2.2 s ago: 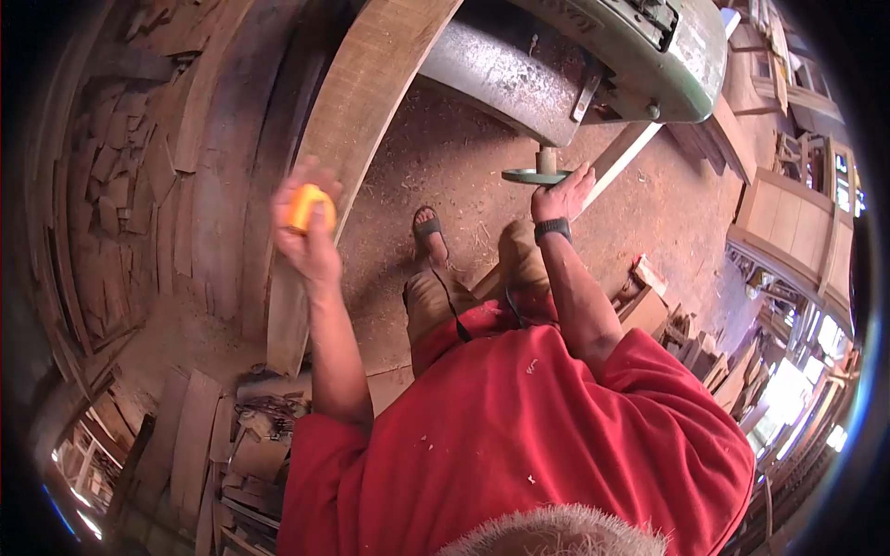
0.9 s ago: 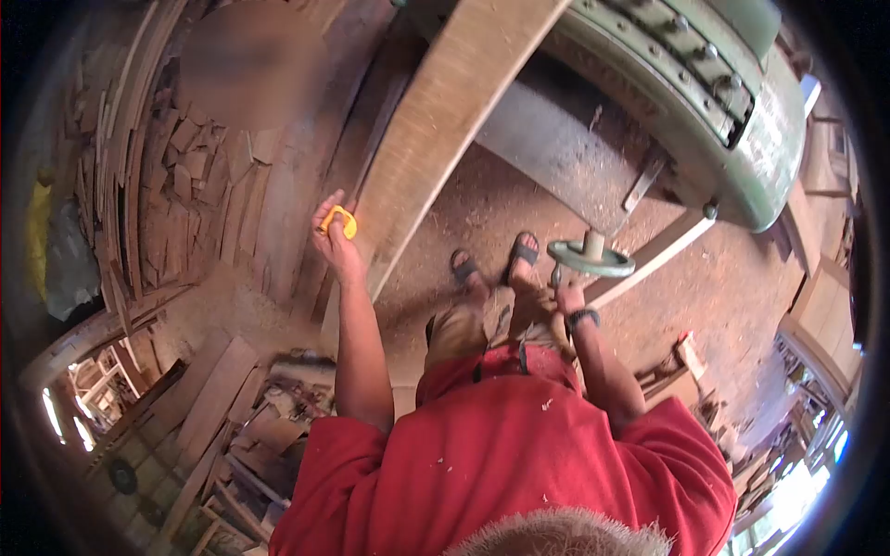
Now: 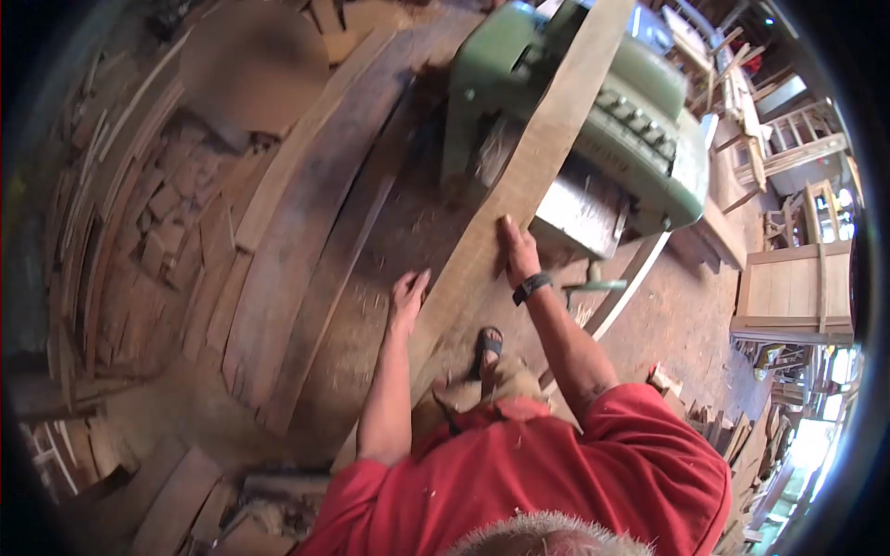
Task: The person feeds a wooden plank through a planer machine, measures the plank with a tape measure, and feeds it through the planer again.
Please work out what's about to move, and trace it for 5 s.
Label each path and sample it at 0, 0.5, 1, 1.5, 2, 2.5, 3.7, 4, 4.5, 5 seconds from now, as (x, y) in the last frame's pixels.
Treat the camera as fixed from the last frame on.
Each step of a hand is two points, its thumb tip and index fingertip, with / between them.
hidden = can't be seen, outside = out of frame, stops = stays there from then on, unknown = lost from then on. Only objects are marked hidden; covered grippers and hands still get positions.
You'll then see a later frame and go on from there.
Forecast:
long wooden plank: (503, 215) (470, 315) (460, 342) (447, 342) (434, 362) (399, 371) (385, 442) (388, 450) (398, 441) (405, 418)
left hand: (426, 275)/(426, 279) (426, 361)/(410, 359) (407, 400)/(398, 396) (336, 458)/(326, 456) (320, 485)/(319, 490) (298, 493)/(300, 493) (271, 539)/(269, 542) (277, 545)/(277, 547) (288, 541)/(286, 538) (297, 527)/(294, 526)
right hand: (507, 221)/(500, 219) (451, 353)/(436, 354) (428, 399)/(415, 394) (390, 449)/(381, 432) (486, 283)/(474, 273) (439, 342)/(426, 335) (352, 472)/(348, 459) (359, 476)/(353, 468) (383, 451)/(381, 448) (402, 428)/(402, 425)

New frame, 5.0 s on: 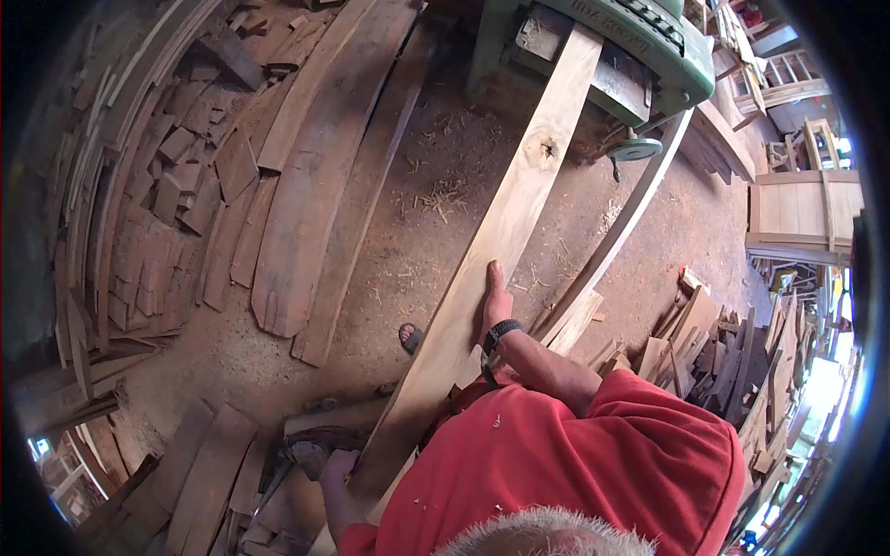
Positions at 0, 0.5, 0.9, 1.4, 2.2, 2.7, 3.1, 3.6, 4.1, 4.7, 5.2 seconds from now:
long wooden plank: (466, 306) (478, 294) (489, 272) (497, 256) (498, 251) (511, 244) (510, 246) (504, 273) (505, 269) (514, 253) (512, 249)
left hand: (358, 454)/(353, 455) (379, 443)/(376, 452) (394, 437)/(385, 443) (401, 419)/(390, 429) (420, 392)/(404, 405) (432, 370)/(413, 384) (446, 352)/(429, 368) (435, 355)/(428, 369) (421, 399)/(410, 406) (434, 369)/(420, 384) (428, 373)/(414, 384)
right hand: (496, 265)/(484, 281) (518, 246)/(503, 264) (527, 226)/(514, 246) (537, 205)/(523, 225) unknown

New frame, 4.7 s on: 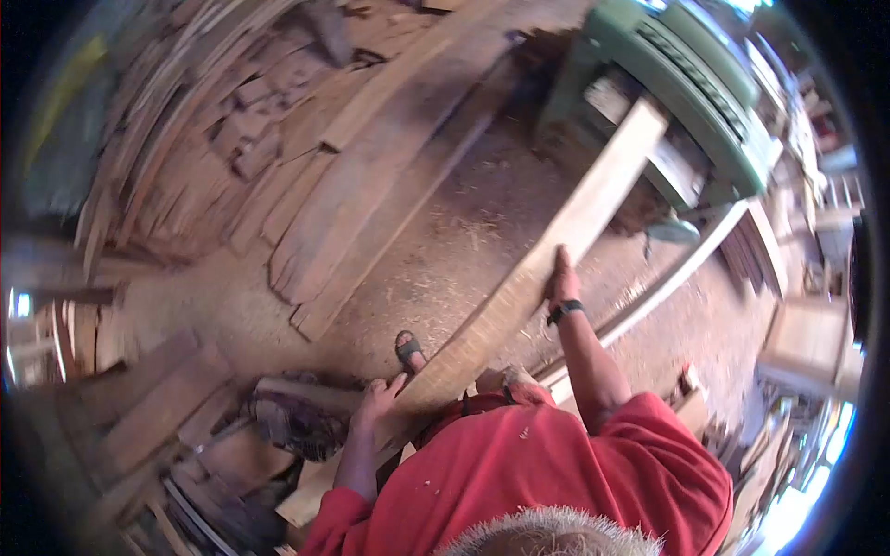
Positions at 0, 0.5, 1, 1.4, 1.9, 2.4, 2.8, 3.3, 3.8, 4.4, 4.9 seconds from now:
long wooden plank: (515, 299) (514, 294) (515, 292) (520, 289) (523, 287) (532, 281) stops
left hand: (404, 378)/(389, 388) (397, 380)/(384, 386) (381, 394)/(378, 392) (396, 381)/(387, 390) (408, 373)/(399, 379) (397, 413)/(381, 416) (408, 404)/(392, 406) (423, 390)/(408, 392) (409, 411)/(395, 411) (406, 412)/(397, 412) (421, 397)/(409, 397)
right hand: (563, 248)/(552, 254) (558, 258)/(548, 263) (570, 244)/(558, 252) (574, 239)/(561, 249) (557, 265)/(546, 271) (573, 249)/(560, 259) (582, 237)/(569, 247) (551, 276)/(540, 280) (567, 259)/(557, 266) (583, 236)/(575, 248) (559, 276)/(552, 283)

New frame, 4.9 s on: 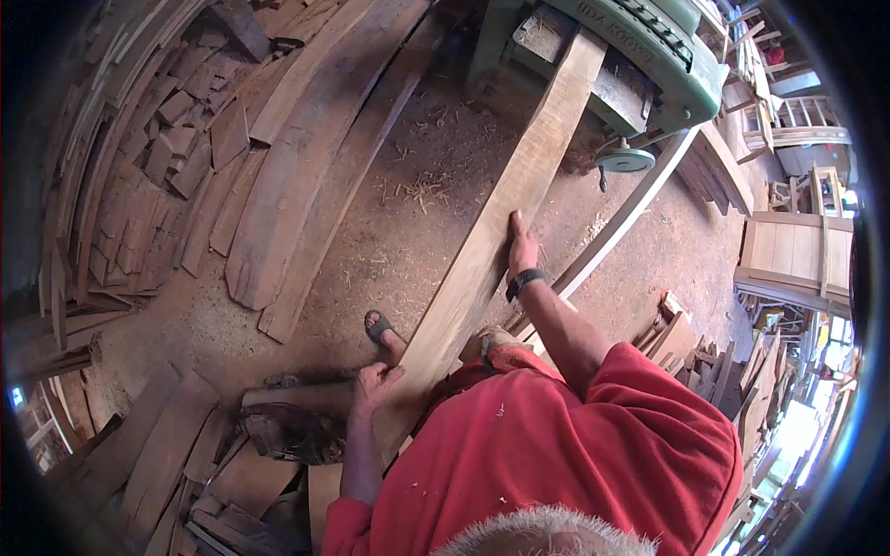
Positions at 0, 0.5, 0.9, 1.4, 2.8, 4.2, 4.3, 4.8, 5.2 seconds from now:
long wooden plank: (494, 225) (490, 248) (496, 231) (526, 179) (556, 133) (561, 119) (563, 110) (571, 96) (577, 85)
left hand: (402, 371)/(390, 374) (404, 370)/(394, 372) (390, 396)/(381, 394) (400, 380)/(390, 379) (439, 321)/(428, 325) (314, 279)/(307, 297) (304, 278)/(299, 297) (353, 197)/(343, 216) (334, 138)/(324, 157)
right hand: (519, 214)/(513, 224) (522, 204)/(512, 219) (531, 187)/(524, 203) (544, 169)/(535, 188) (521, 234)/(507, 236) (550, 171)/(552, 196) (551, 165)/(554, 191) (566, 148)/(567, 173) (581, 138)/(578, 161)

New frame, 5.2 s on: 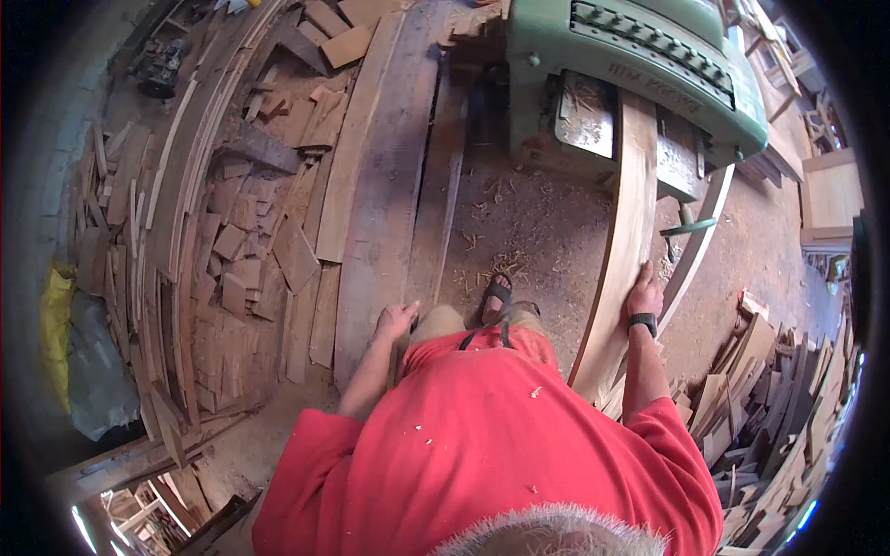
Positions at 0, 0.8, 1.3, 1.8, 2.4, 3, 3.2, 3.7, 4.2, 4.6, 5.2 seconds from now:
long wooden plank: (636, 188) (668, 61) stops
left hand: (417, 303)/(412, 316) (385, 250)/(386, 258) (346, 151)/(348, 169) (353, 75)/(354, 92) (348, 39)/(340, 54) (342, 1)/(338, 9) outside outside outside outside outside
right hand: (649, 263)/(647, 273) (563, 59)/(569, 39) outside outside outside outside outside outside outside outside outside

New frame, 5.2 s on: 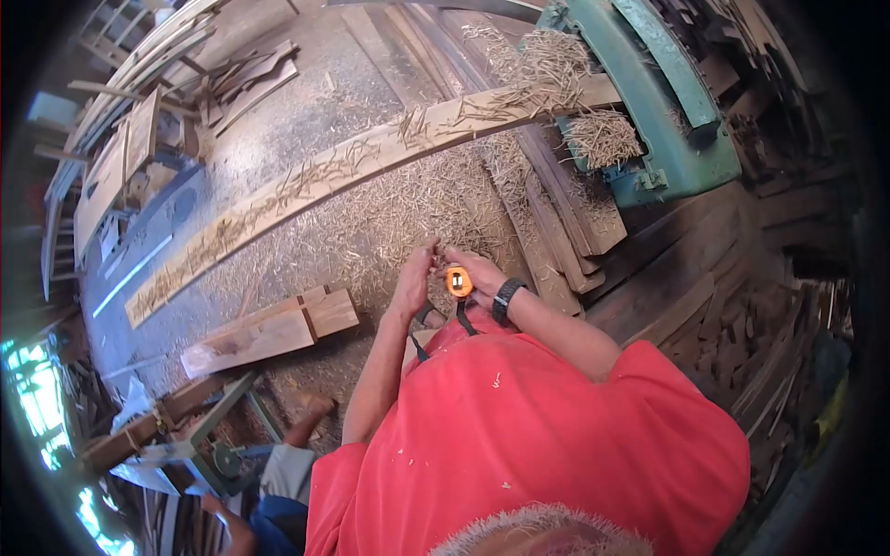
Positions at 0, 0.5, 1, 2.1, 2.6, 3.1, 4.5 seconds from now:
long wooden plank: (382, 146) (381, 162) (387, 176) (391, 183) (376, 192) (379, 197) (378, 204)
yellow-orange tape measure: (458, 281) (520, 230) (487, 170) (423, 168) (403, 176) (446, 178) (433, 172)
left hand: (426, 250)/(437, 243) (360, 137)/(348, 128) (361, 147)/(344, 159) (373, 142)/(361, 160) (353, 149)/(336, 166) (333, 167)/(319, 179) (285, 202)/(277, 212)
right hand: (451, 250)/(445, 258) (522, 207)/(519, 216) (495, 142)/(488, 152) (425, 143)/(417, 154) (405, 149)/(401, 159) (468, 151)/(452, 161) (441, 142)/(439, 153)

